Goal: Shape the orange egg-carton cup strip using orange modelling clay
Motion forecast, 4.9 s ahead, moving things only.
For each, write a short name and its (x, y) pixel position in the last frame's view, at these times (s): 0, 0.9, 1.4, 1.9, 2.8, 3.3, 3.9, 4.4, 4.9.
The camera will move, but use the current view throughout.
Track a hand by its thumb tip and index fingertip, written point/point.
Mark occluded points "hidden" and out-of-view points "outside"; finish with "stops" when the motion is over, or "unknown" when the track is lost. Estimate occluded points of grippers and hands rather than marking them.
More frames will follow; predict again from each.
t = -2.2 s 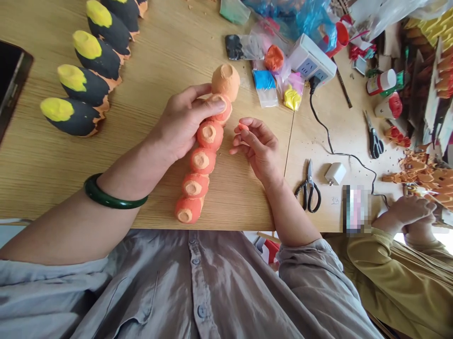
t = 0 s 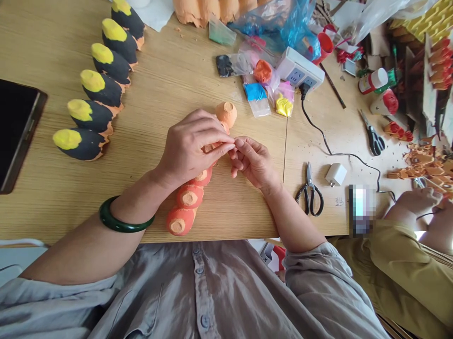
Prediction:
orange egg-carton cup strip: (203, 169) (203, 169) (203, 169) (203, 169) (203, 169) (204, 164) (211, 164) (210, 169) (207, 170)
small piece of orange clay: (234, 144) (234, 146) (233, 146) (242, 144) (246, 154) (241, 137) (250, 147) hidden hidden
left hand: (233, 139)/(233, 150) (236, 142)/(232, 149) (232, 140)/(231, 148) (225, 125)/(229, 131) (234, 137)/(232, 141) (223, 127)/(216, 119) (233, 125)/(229, 126) (230, 125)/(231, 139) (228, 142)/(232, 143)
right hand: (235, 136)/(233, 149) (232, 128)/(234, 153) (232, 136)/(232, 150) (238, 136)/(238, 135) (235, 149)/(227, 136) (239, 133)/(237, 139) (237, 139)/(230, 141) (232, 145)/(225, 142) (226, 149)/(220, 144)

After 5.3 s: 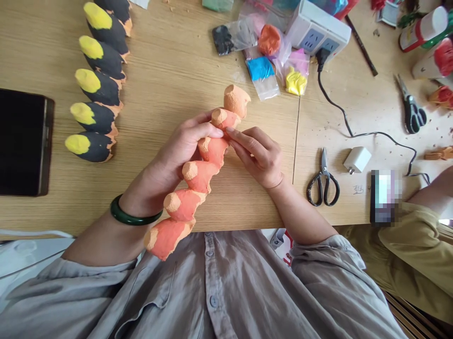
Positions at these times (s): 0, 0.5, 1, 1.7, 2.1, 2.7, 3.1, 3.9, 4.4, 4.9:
orange egg-carton cup strip: (207, 165) (209, 166) (211, 165) (213, 167) (213, 168) (211, 167) (216, 169) (210, 164) (216, 166) (211, 164)
left hand: (224, 133)/(228, 132) (227, 127)/(234, 129) (229, 129)/(233, 123) (232, 133)/(235, 136) (232, 135)/(239, 135) (226, 124)/(232, 135) (236, 124)/(233, 141) (227, 112)/(227, 128) (241, 117)/(217, 141) (225, 114)/(226, 132)
right hand: (227, 143)/(220, 131) (234, 142)/(230, 131) (228, 133)/(234, 137) (230, 133)/(235, 147) (237, 124)/(235, 147) (227, 134)/(233, 143) (217, 140)/(237, 147) (236, 124)/(233, 137) (238, 141)/(227, 135) (242, 120)/(232, 137)

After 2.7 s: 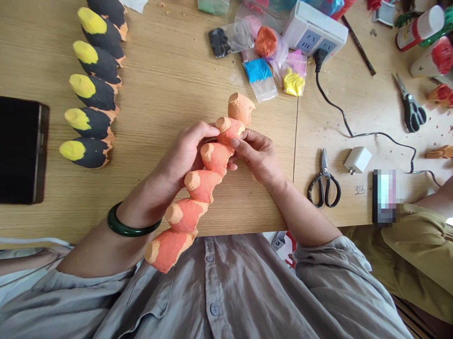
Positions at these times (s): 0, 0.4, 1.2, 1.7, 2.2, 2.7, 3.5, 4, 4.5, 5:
orange egg-carton cup strip: (209, 171) (214, 173) (207, 169) (214, 170) (209, 169) (211, 173) (214, 172) (217, 175) (215, 178) (216, 174)
left hand: (224, 127)/(230, 137) (234, 127)/(231, 144) (224, 115)/(225, 131) (238, 120)/(214, 144) (223, 117)/(224, 135) (231, 126)/(228, 148) (236, 126)/(236, 124) (238, 131)/(231, 135) (238, 140)/(237, 127) (230, 123)/(236, 122)
right hand: (224, 137)/(231, 146) (214, 143)/(235, 150) (234, 127)/(231, 139) (236, 144)/(225, 138) (239, 122)/(230, 140) (234, 127)/(240, 147) (218, 138)/(238, 148) (215, 141)/(248, 153) (211, 150)/(248, 158) (243, 115)/(252, 153)

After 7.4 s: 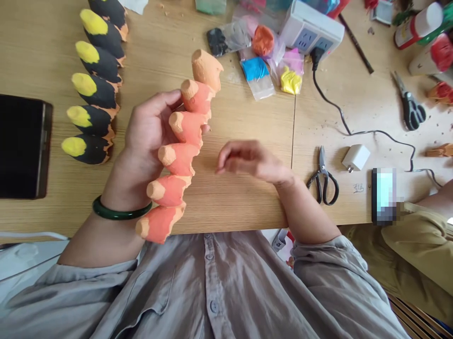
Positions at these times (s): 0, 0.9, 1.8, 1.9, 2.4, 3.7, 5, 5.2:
orange egg-carton cup strip: hidden (188, 150) (201, 160) (203, 161) (200, 165) (201, 169) stops
small piece of orange clay: hidden (258, 96) (243, 138) (242, 136) (241, 139) (234, 133) (233, 133) (231, 132)
right hand: (218, 166)/(218, 165) (256, 84)/(256, 93) (237, 123)/(241, 130) (237, 122)/(238, 128) (238, 118)/(232, 130) (234, 129)/(233, 131) (233, 128)/(230, 141) (232, 129)/(231, 139)

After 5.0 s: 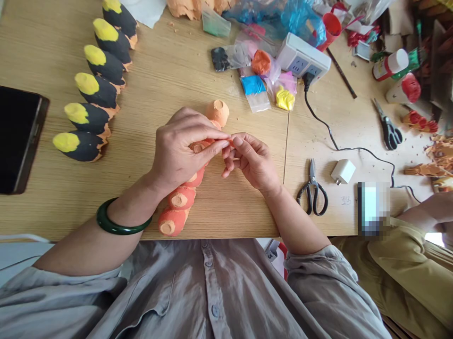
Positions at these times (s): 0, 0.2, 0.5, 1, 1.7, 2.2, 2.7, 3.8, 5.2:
small piece of orange clay: (230, 139) (228, 139) (229, 140) (229, 142) (238, 146) (238, 148) hidden (247, 149) hidden
left hand: (226, 131)/(232, 142) (226, 137)/(233, 137) (226, 137)/(228, 141) (225, 138)/(231, 144) (221, 129)/(227, 128) (220, 130)/(229, 128) (223, 134)/(231, 134) (220, 133)/(213, 110) (229, 138)/(227, 126)
right hand: (230, 134)/(227, 147) (229, 135)/(227, 145) (229, 135)/(228, 146) (227, 136)/(228, 146) (231, 142)/(231, 140) (233, 124)/(223, 136) (234, 122)/(230, 139) (220, 131)/(229, 147) (236, 128)/(234, 131)

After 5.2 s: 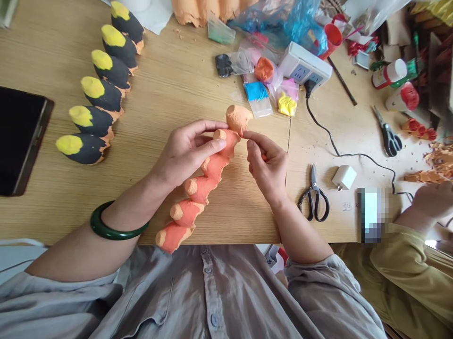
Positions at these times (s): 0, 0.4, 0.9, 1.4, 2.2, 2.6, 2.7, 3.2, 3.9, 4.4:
orange egg-carton cup strip: (206, 178) (211, 177) (211, 178) (209, 179) (200, 189) (197, 192) (198, 194) stops
right hand: (239, 133)/(237, 136) (238, 140)/(232, 131) (233, 147)/(227, 130) (228, 158)/(222, 139) (234, 139)/(237, 157) (229, 144)/(235, 163) (229, 144)/(232, 163) (230, 138)/(233, 164) (229, 141)/(229, 167) (226, 147)/(221, 158)

